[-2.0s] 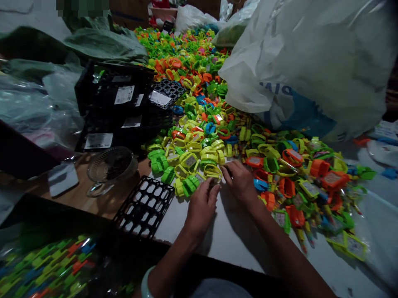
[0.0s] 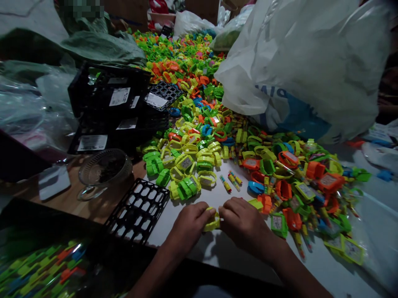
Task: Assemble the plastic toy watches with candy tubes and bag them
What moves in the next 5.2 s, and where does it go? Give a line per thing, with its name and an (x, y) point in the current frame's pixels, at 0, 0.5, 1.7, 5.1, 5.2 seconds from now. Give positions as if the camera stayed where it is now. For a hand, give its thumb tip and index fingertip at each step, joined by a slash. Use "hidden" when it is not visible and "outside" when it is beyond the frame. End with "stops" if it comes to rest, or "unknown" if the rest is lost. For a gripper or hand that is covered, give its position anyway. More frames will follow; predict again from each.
yellow toy watch: (212, 220) (278, 170) hidden hidden hidden
yellow toy watch: (207, 180) (209, 179) (191, 186) hidden hidden
candy tube with red cap: (225, 184) (225, 184) (197, 207) hidden hidden
left hand: (213, 208)/(204, 222) (210, 185)/(211, 178) (190, 189)/(191, 188) unknown
right hand: (221, 221)/(220, 218) (278, 184)/(279, 173) (204, 219)/(198, 218) unknown

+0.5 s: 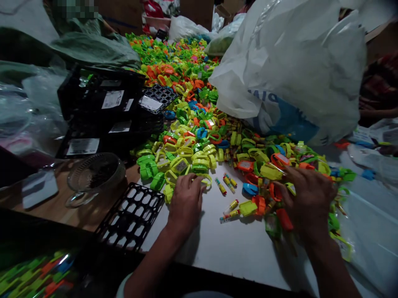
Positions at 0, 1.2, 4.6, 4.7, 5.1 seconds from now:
yellow toy watch: (204, 182) (186, 190) hidden hidden hidden
candy tube with red cap: (221, 187) (193, 210) hidden hidden hidden
left hand: (205, 187)/(206, 181) (185, 192)/(186, 191) unknown
right hand: (271, 185)/(272, 174) (199, 222)/(193, 222) unknown

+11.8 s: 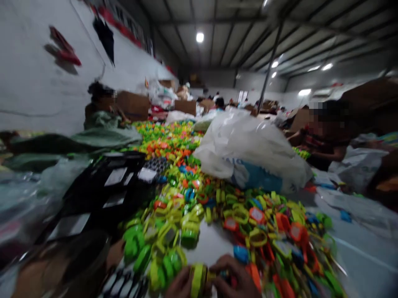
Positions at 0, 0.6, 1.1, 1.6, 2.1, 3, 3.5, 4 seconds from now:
yellow toy watch: (198, 279) (202, 295) outside outside (238, 245) hidden hidden hidden
green toy watch: hidden (193, 238) (193, 238) (193, 238) (193, 238) (193, 238) (191, 237) (201, 286)
candy tube with red cap: hidden (217, 284) (213, 284) outside hidden hidden hidden hidden
candy tube with red cap: (210, 271) (210, 271) (210, 271) (210, 271) (210, 271) (200, 252) hidden hidden
left hand: (204, 246)/(207, 250) (202, 285)/(206, 295) (204, 287)/outside outside (201, 277)/(207, 282) (185, 282)/(189, 269) (185, 281)/(188, 270) (201, 266)/(208, 265)

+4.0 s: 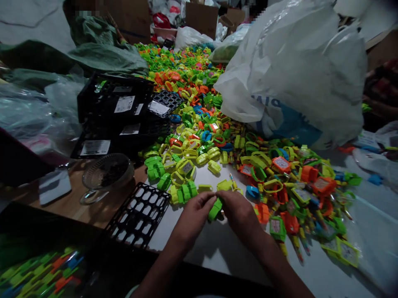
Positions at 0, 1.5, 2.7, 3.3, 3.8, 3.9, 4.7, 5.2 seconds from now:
green toy watch: (215, 209) (212, 216) (219, 225) (264, 174) stops
yellow toy watch: (225, 186) (225, 186) (225, 186) (225, 186) (215, 197) (205, 198) (210, 213) (209, 225)
candy tube with red cap: hidden (220, 209) (229, 210) hidden hidden hidden hidden hidden
candy tube with red cap: hidden hidden hidden (227, 213) (238, 211) (235, 209) (222, 209) hidden
left hand: (216, 195)/(221, 195) (213, 208)/(215, 215) (225, 215)/(225, 221) (218, 201)/(216, 192) (209, 194)/(216, 191) (205, 193)/(210, 193) (208, 209)/(206, 217) (211, 214)/(208, 227)
right hand: (224, 203)/(218, 195) (225, 212)/(218, 209) (235, 226)/(227, 220) (228, 189)/(224, 187) (221, 206)/(219, 204) (223, 208)/(221, 201) (223, 215)/(214, 203) (221, 230)/(216, 219)

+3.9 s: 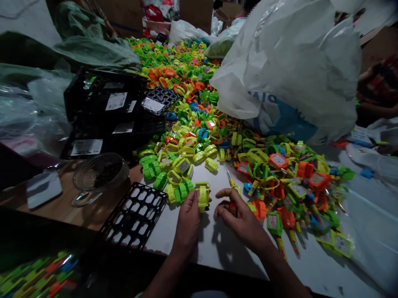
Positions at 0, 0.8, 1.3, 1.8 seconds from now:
yellow toy watch: (203, 197) (208, 212) (207, 223) (251, 182)
candy tube with red cap: (233, 207) (220, 207) hidden hidden
left hand: (203, 192)/(208, 192) (205, 207)/(204, 216) (209, 213)/(206, 225) (210, 193)/(212, 194)
right hand: (221, 206)/(219, 199) (221, 213)/(211, 202) (219, 228)/(214, 217) (259, 197)/(257, 189)

